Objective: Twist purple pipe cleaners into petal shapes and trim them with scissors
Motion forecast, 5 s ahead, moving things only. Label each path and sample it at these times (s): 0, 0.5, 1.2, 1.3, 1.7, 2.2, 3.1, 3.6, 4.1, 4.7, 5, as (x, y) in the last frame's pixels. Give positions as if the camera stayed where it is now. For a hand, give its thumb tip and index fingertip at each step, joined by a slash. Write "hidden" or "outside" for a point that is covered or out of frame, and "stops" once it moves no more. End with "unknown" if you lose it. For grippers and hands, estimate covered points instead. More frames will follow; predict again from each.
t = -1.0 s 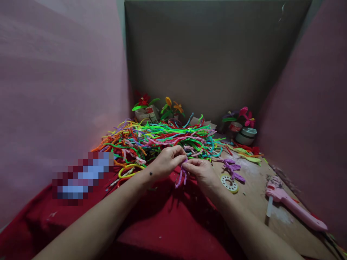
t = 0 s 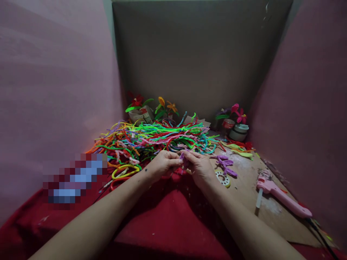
left hand: (185, 162)/(178, 168) (183, 160)/(177, 166) (179, 150)/(181, 147) (178, 148)/(180, 148) (178, 153)/(184, 147) (176, 159)/(180, 159) (175, 165)/(176, 167) (178, 163)/(181, 164) (176, 163)/(181, 165) (188, 165)/(183, 164) (186, 170)/(181, 172)
right hand: (184, 153)/(183, 155) (182, 155)/(181, 159) (186, 152)/(186, 153) (185, 155)/(185, 155) (183, 161)/(182, 161) (180, 161)/(180, 162) (181, 162)/(181, 165) (183, 162)/(184, 164) (181, 159)/(183, 163) (184, 154)/(184, 158) (184, 154)/(184, 157)

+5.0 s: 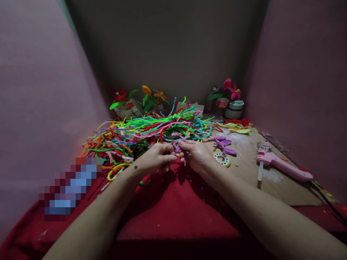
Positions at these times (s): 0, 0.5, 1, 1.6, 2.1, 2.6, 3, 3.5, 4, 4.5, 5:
purple pipe cleaner petal: (177, 149) (178, 151) (178, 147) (175, 147) (173, 141) (175, 141) (176, 141) (177, 148) (177, 149) (178, 149) (176, 143)
left hand: (181, 158)/(177, 161) (172, 164)/(173, 167) (178, 152)/(176, 153) (175, 148)/(174, 151) (171, 148)/(171, 148) (175, 149)/(176, 147) (177, 147)/(178, 148) (176, 155)/(175, 156) (175, 157)/(173, 159) (180, 155)/(175, 161) (177, 151)/(173, 156)

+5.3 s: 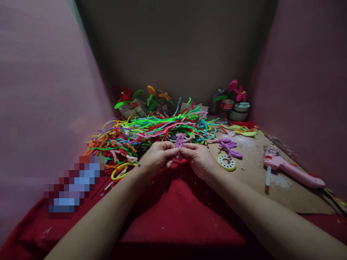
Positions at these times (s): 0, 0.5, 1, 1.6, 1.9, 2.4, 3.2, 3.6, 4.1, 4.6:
purple pipe cleaner petal: (179, 142) (177, 143) (175, 155) (176, 155) (173, 151) (173, 154) (177, 159) stops
scissors with yellow and orange handles: (125, 171) (125, 171) (125, 171) (125, 171) (143, 170) (132, 171) (152, 172) (153, 171) (155, 176) (157, 176)
left hand: (182, 150)/(177, 156) (178, 147)/(176, 144) (176, 153)/(178, 152) (177, 149)/(176, 150) (147, 165)/(145, 169) (130, 174)/(134, 164) (137, 176)/(149, 169) (136, 177)/(149, 171) (140, 184)/(150, 179) (144, 185)/(153, 179)
right hand: (179, 148)/(178, 149) (180, 148)/(177, 151) (179, 153)/(177, 159) (179, 151)/(181, 158) (178, 150)/(183, 159) (179, 152)/(182, 161) (177, 153)/(178, 162) (178, 151)/(181, 159) stops

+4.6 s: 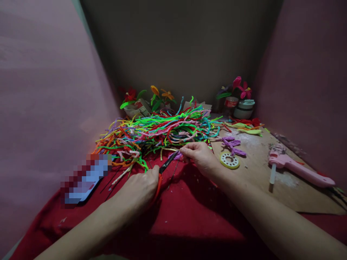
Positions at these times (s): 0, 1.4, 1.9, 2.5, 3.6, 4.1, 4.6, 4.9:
purple pipe cleaner petal: (179, 155) (174, 154) (177, 150) (184, 144) (187, 144) (188, 147) (185, 145) (181, 150)
scissors with yellow and orange handles: (160, 173) (139, 167) stops
left hand: (148, 181)/(157, 175) (178, 146)/(175, 153) (178, 141)/(175, 148) (183, 153)/(179, 162) (185, 154)/(182, 160) (182, 165)/(184, 166) (182, 154)/(179, 158) (180, 150)/(179, 157)
right hand: (179, 150)/(184, 158) (175, 158)/(175, 165) (176, 151)/(173, 158) (182, 144)/(181, 148) (182, 145)/(183, 149) (183, 148)/(186, 149) (181, 146)/(183, 149) (182, 149)/(181, 154)

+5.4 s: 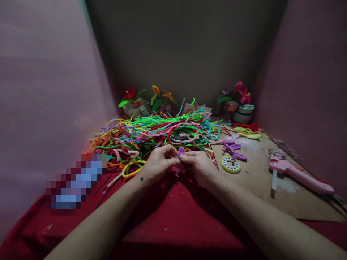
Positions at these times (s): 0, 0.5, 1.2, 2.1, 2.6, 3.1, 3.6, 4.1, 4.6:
purple pipe cleaner petal: (180, 156) (179, 158) (177, 168) (178, 165) (180, 163) (177, 159) (178, 157) (177, 160) (177, 161)
left hand: (183, 161)/(180, 158) (181, 155)/(181, 155) (177, 159)/(173, 165) (180, 154)/(176, 160) (181, 157)/(182, 160) (179, 149)/(179, 155) (180, 152)/(178, 156) (184, 156)/(180, 158) (180, 157)/(182, 152)
right hand: (179, 157)/(180, 164) (176, 162)/(179, 168) (173, 167)/(176, 175) (173, 167)/(177, 173) (178, 165)/(180, 171) (176, 159)/(178, 170) (179, 157)/(181, 162) (182, 160)/(180, 165) (175, 164)/(178, 169)

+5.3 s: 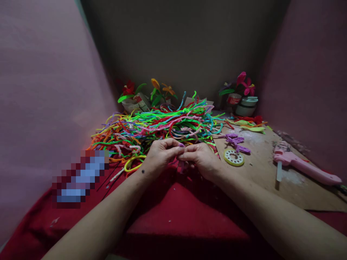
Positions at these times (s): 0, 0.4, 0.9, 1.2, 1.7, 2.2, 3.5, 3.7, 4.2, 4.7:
purple pipe cleaner petal: (182, 154) (187, 151) (191, 141) (192, 143) (185, 143) (183, 147) (180, 147) (180, 148) (183, 153) (177, 149)
left hand: (186, 148)/(183, 151) (179, 150)/(178, 156) (189, 151)/(184, 153) (191, 154)/(185, 159) (189, 150)/(183, 147) (185, 148)/(181, 154) (183, 148)/(180, 152) (182, 151)/(181, 145) (180, 151)/(186, 149) (183, 153)/(181, 156)
right hand: (179, 158)/(181, 162) (180, 149)/(186, 154) (186, 142)/(187, 145) (185, 144)/(188, 147) (185, 148)/(186, 150) (186, 141)/(184, 150) (183, 146)/(184, 150) (182, 147)/(183, 151) (184, 148)/(186, 153) (185, 147)/(181, 151)

